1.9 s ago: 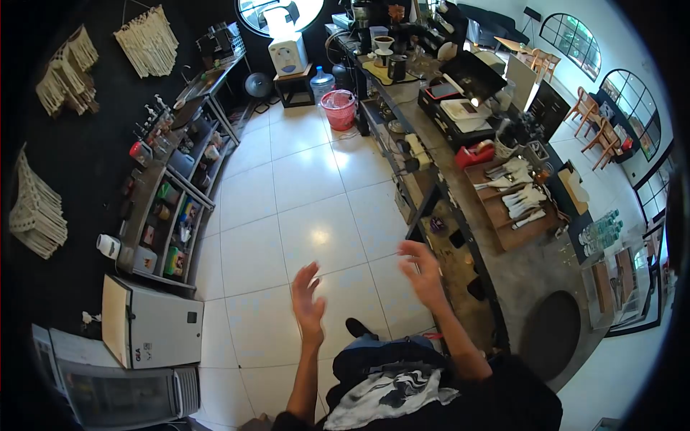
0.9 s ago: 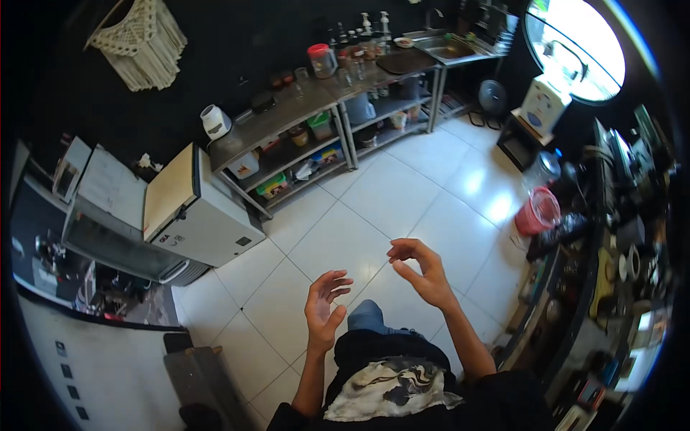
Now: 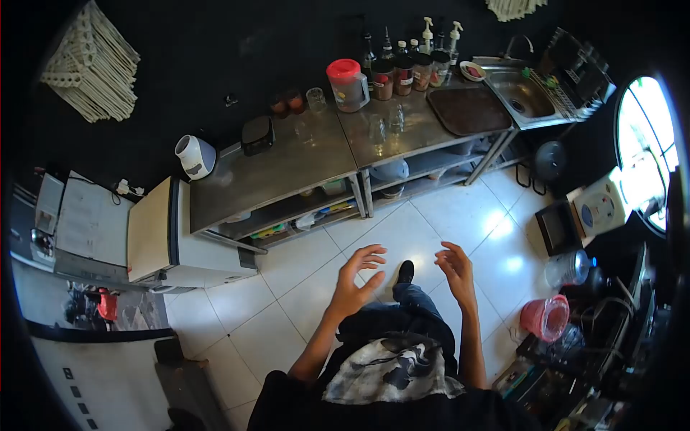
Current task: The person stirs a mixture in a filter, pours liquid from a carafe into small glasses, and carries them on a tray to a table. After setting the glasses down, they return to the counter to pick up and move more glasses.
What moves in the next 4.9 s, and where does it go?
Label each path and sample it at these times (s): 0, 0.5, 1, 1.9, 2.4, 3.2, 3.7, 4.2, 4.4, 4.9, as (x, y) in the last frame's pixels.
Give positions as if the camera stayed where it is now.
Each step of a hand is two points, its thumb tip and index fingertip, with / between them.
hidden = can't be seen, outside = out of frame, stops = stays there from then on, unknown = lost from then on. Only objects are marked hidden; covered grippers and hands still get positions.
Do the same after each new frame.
tall clear glass: (377, 126) (377, 126) (370, 122) (302, 102) (298, 136) (376, 20) (622, 243) outside hidden hidden
tall clear glass: (378, 135) (378, 135) (365, 130) (313, 111) (305, 146) (379, 33) (603, 252) outside outside hidden
small clear glass: (305, 131) (305, 131) (305, 131) (305, 131) (310, 134) (418, 31) (627, 285) outside hidden hidden
left hand: (384, 276)/(380, 248) (326, 169)/(315, 162) (363, 136)/(359, 137) (291, 116)/(300, 115) (283, 144)/(289, 143) (358, 19)/(375, 15) (620, 208)/(634, 250) outside unknown
right hand: (440, 259)/(442, 246) (386, 137)/(387, 122) (368, 130)/(373, 117) (312, 116)/(313, 103) (303, 141)/(301, 138) (420, 27)/(423, 24) (628, 304)/(636, 279) unknown

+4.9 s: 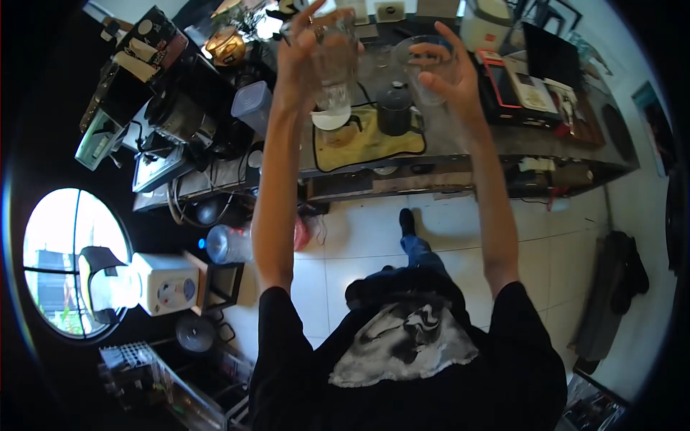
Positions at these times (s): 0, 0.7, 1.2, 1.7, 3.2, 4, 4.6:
tall clear glass: (332, 52) (273, 31) (287, 26) (324, 18) (366, 75) stops
tall clear glass: (334, 84) (279, 50) (286, 43) (318, 28) (344, 80) (341, 82) (340, 87)
small clear glass: (425, 69) (390, 66) (395, 71) stops
left hand: (308, 37)/(328, 5) (266, 17)/(259, 11) (288, 14)/(276, 3) (324, 28)/(310, 1) (346, 83)/(348, 63) (339, 88)/(341, 61) (265, 73)/(260, 69)
right hand: (424, 78)/(435, 29) (384, 73)/(389, 50) (369, 42)/(383, 11) (303, 18)/outside (369, 82)/(358, 61) (345, 54)/(342, 43) (347, 52)/(347, 49)

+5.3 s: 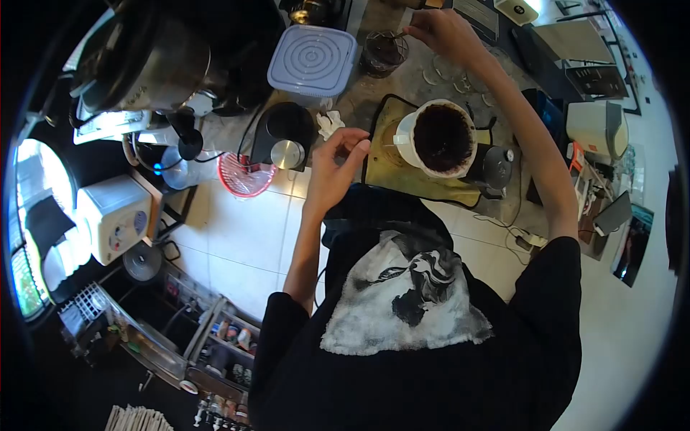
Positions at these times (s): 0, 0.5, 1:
metal spoon: (397, 37) (385, 56) (438, 64)
left hand: (366, 144)/(365, 136) (357, 159)/(357, 150) (378, 185)/(374, 176)

